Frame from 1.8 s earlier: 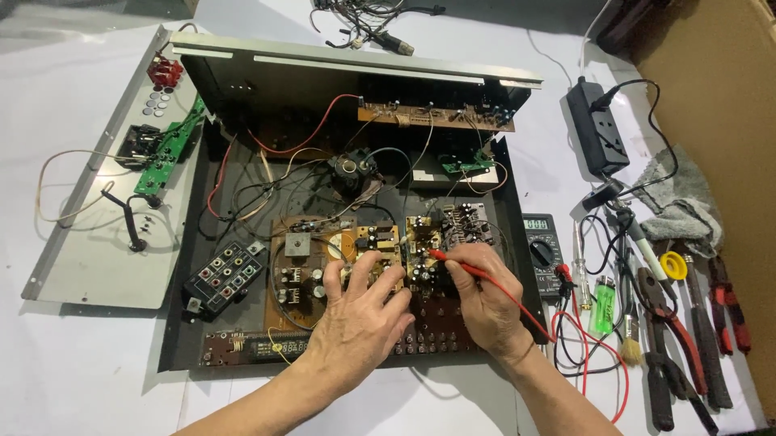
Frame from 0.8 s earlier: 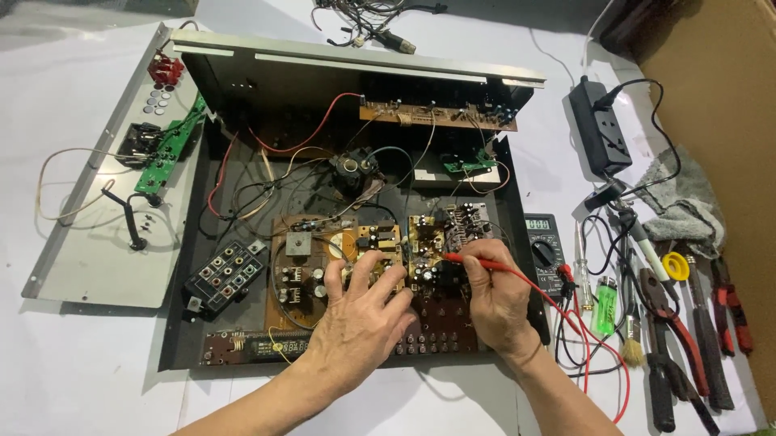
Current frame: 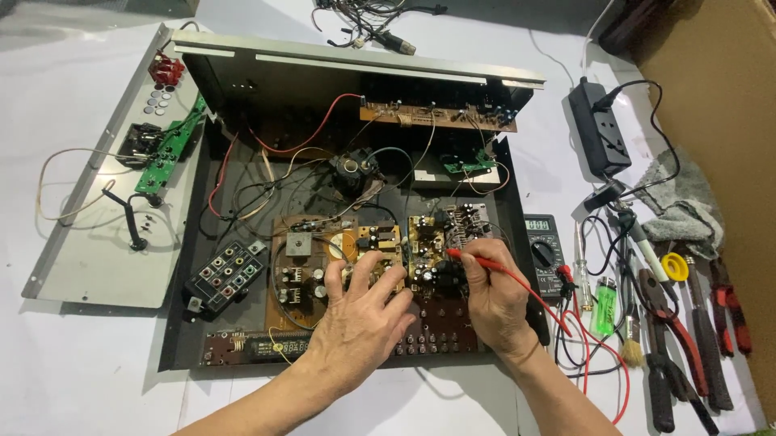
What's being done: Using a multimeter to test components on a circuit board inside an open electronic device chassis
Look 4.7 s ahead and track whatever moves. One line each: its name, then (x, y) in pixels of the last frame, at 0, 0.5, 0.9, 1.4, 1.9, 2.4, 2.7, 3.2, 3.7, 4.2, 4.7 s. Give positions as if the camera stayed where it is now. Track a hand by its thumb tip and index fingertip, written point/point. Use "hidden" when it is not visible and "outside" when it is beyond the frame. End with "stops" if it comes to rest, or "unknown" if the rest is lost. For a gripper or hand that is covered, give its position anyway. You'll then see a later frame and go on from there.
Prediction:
red multimeter test probe: (478, 260) (479, 261) (478, 261) (469, 274) (458, 271) (461, 266) (453, 264) (466, 291) (446, 313) (438, 316) (439, 317)
left hand: (407, 319)/(397, 300) (408, 318)/(398, 301) (407, 318)/(397, 301) (406, 319)/(398, 301) (404, 317)/(395, 303) (398, 316)/(394, 305) (400, 314)/(394, 305) (387, 318)/(396, 301) (398, 309)/(397, 302) (404, 317)/(402, 295) (404, 317)/(405, 293)
right hand: (469, 257)/(462, 257) (471, 257)/(464, 259) (471, 257)/(463, 259) (460, 270)/(453, 270) (448, 267)/(443, 268) (449, 264)/(443, 263) (443, 262)/(436, 261) (456, 287)/(449, 289) (428, 309)/(429, 303) (432, 321)/(430, 312) (431, 326)/(431, 311)

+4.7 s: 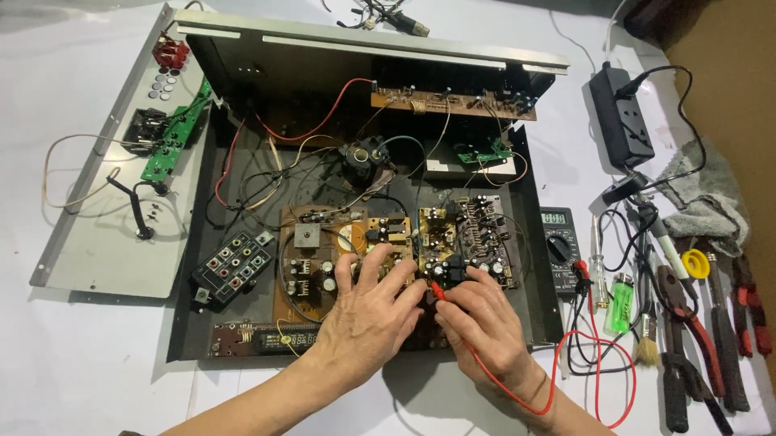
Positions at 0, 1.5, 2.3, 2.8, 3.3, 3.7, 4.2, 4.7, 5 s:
red multimeter test probe: (451, 312) (462, 309) stops
right hand: (442, 321)/(442, 306) (455, 311)/(452, 305) stops

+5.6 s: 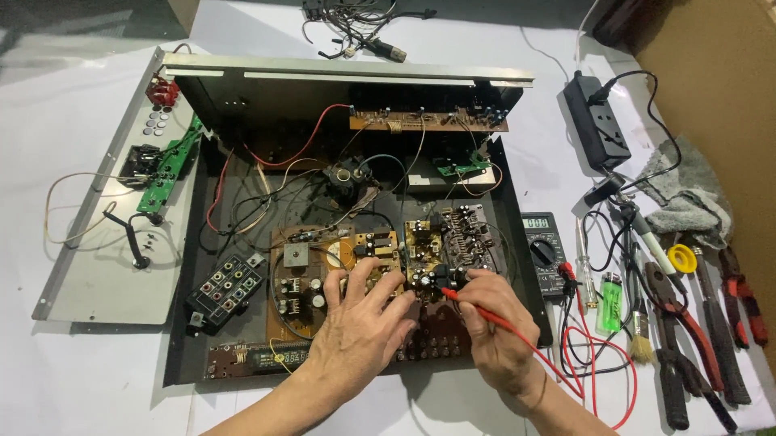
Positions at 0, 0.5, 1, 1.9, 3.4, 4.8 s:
red multimeter test probe: (475, 310) (475, 309) (487, 308) (468, 313) (478, 297) (476, 288)
left hand: (407, 323)/(405, 298) (407, 324)/(406, 297) (407, 323)/(406, 297) (408, 323)/(404, 298) (408, 323)/(405, 297) (407, 327)/(417, 284)
right hand: (467, 305)/(458, 301) (465, 304)/(456, 305) (477, 301)/(468, 307) (456, 309)/(451, 306) (471, 298)/(464, 285) (473, 288)/(462, 275)

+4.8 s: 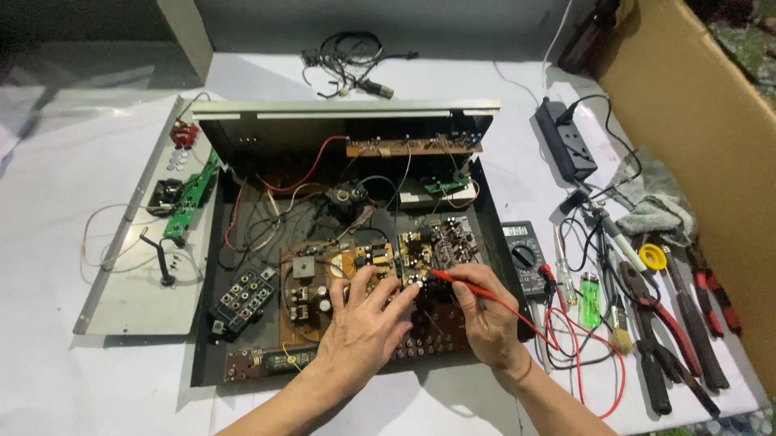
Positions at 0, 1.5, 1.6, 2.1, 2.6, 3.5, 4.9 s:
red multimeter test probe: (462, 285) (478, 270) (476, 269) (477, 270) (485, 271) (471, 269) (457, 270)
right hand: (459, 285)/(449, 275) (475, 266)/(468, 266) (474, 266)/(469, 266) (471, 267)/(465, 265) (484, 267)/(476, 269) (464, 270)/(461, 264) (453, 274)/(445, 266)

